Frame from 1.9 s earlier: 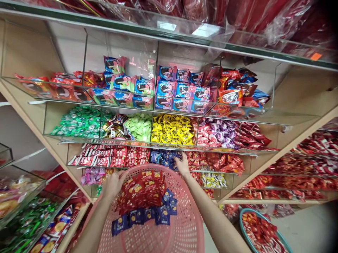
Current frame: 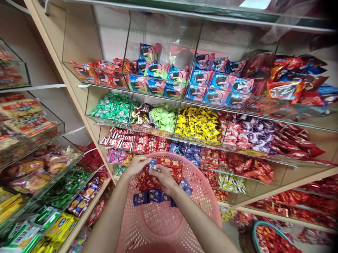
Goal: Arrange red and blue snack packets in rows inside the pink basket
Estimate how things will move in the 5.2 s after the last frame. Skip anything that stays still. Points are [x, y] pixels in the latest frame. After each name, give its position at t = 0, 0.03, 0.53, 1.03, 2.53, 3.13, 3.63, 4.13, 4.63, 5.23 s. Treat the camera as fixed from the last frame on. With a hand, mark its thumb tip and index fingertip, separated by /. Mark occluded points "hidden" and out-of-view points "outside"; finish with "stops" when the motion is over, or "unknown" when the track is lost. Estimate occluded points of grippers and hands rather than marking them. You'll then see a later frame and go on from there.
pink plastic basket: [164, 209] [164, 209] [163, 209] [164, 211] [163, 200] [164, 196] [165, 192] [166, 198] [165, 200] [165, 201]
small blue snack packet: [153, 165] [153, 165] [151, 167] [188, 165] [183, 181] hidden hidden hidden hidden hidden
small blue snack packet: hidden hidden hidden hidden hidden hidden hidden [176, 161] [154, 167] [155, 163]
right hand: [149, 170]/[152, 169] [149, 170]/[152, 169] [147, 172]/[150, 170] [187, 170]/[188, 169] [183, 182]/[184, 177] [198, 155]/[200, 154] [199, 156]/[197, 156] [181, 158]/[179, 164] [158, 161]/[159, 168] [161, 158]/[161, 164]

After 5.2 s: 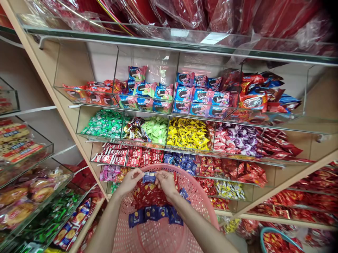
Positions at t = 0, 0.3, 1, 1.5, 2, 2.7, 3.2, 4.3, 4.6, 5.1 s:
small blue snack packet: [149, 178] [147, 176] [145, 178] [148, 177] [149, 179] [192, 192] [184, 193] stops
left hand: [145, 173]/[143, 177] [143, 171]/[141, 176] [142, 171]/[140, 176] [143, 171]/[146, 173] [144, 174]/[145, 179] [147, 172]/[149, 171] stops
right hand: [156, 172]/[156, 178] [153, 174]/[154, 178] [153, 180]/[148, 173] [153, 175]/[153, 177] [154, 171]/[155, 174] [192, 186]/[194, 187] [188, 187]/[185, 189] [195, 194]/[191, 194] [193, 193]/[189, 192] [191, 193]/[186, 192]

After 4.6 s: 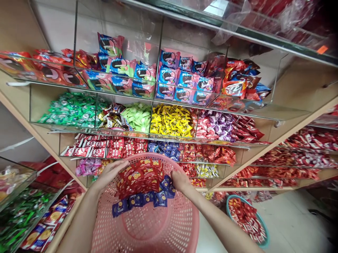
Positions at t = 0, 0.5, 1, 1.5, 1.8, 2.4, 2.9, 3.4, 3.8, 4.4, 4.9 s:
small blue snack packet: hidden hidden hidden hidden hidden hidden hidden [175, 152] [135, 171] [124, 177] [124, 176]
left hand: [128, 164]/[130, 162] [128, 163]/[130, 162] [129, 163]/[130, 163] [129, 164]/[130, 162] [128, 164]/[131, 162] [129, 164]/[130, 163] [129, 164]/[130, 162] [128, 164]/[130, 163] [126, 164]/[131, 163] [126, 167]/[128, 169] [126, 165]/[126, 169]
right hand: [176, 178]/[172, 178] [174, 178]/[169, 179] [174, 177]/[166, 173] [175, 186]/[168, 184] [174, 187]/[167, 185] [177, 159]/[176, 157] [177, 156]/[174, 154] [176, 151]/[175, 153] [141, 172]/[141, 174] [126, 181]/[131, 182] [125, 181]/[131, 183]

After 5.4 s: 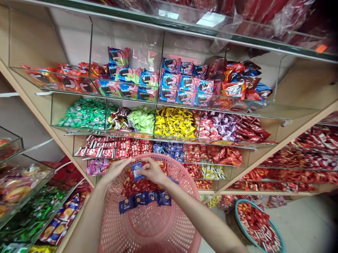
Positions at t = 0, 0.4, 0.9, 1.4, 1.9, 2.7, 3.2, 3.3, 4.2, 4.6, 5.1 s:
pink plastic basket: [151, 209] [151, 203] [150, 203] [151, 201] [152, 199] stops
small blue snack packet: [138, 171] [174, 181] [168, 183] hidden hidden hidden hidden hidden hidden hidden hidden
small blue snack packet: hidden hidden hidden hidden hidden hidden [154, 163] [147, 164] [139, 170] [136, 172] [135, 173]
left hand: [132, 160]/[135, 159] [131, 159]/[135, 159] [131, 159]/[135, 159] [132, 160]/[134, 160] [131, 160]/[134, 161] [132, 160]/[135, 161] [133, 163]/[137, 163] [133, 164]/[137, 162] [134, 168]/[136, 169] [132, 165]/[133, 171] [132, 164]/[134, 168]
right hand: [136, 171]/[141, 161] [176, 182]/[177, 174] [168, 189]/[170, 186] unknown

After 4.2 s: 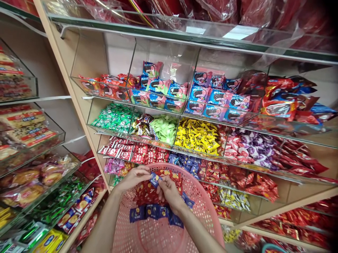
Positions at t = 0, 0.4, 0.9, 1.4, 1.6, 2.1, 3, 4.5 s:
small blue snack packet: [155, 180] [151, 181] [150, 182] [148, 184] [147, 183] [149, 186] [188, 196] hidden
left hand: [150, 176]/[152, 177] [149, 173]/[149, 178] [149, 171]/[150, 176] [149, 172]/[147, 179] [149, 171]/[146, 178] [150, 174]/[149, 178] [150, 170]/[153, 170] [152, 171]/[152, 170]
right hand: [159, 178]/[160, 183] [156, 181]/[158, 185] [155, 182]/[156, 188] [153, 185]/[154, 191] [152, 185]/[153, 190] [147, 176]/[151, 182] [192, 191]/[190, 193] [199, 169]/[198, 168]

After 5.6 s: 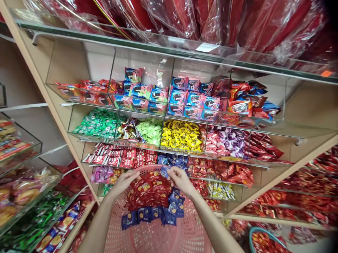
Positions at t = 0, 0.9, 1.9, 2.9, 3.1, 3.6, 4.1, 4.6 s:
small blue snack packet: [165, 172] [142, 187] [145, 183] [164, 182] [178, 192] [177, 192] [176, 191] [175, 188]
right hand: [168, 170]/[169, 177] [148, 185]/[149, 194] [150, 182]/[155, 191] [164, 181]/[165, 173] [180, 189]/[179, 187] [177, 195]/[175, 187] [177, 193]/[174, 185] [180, 184]/[176, 183]

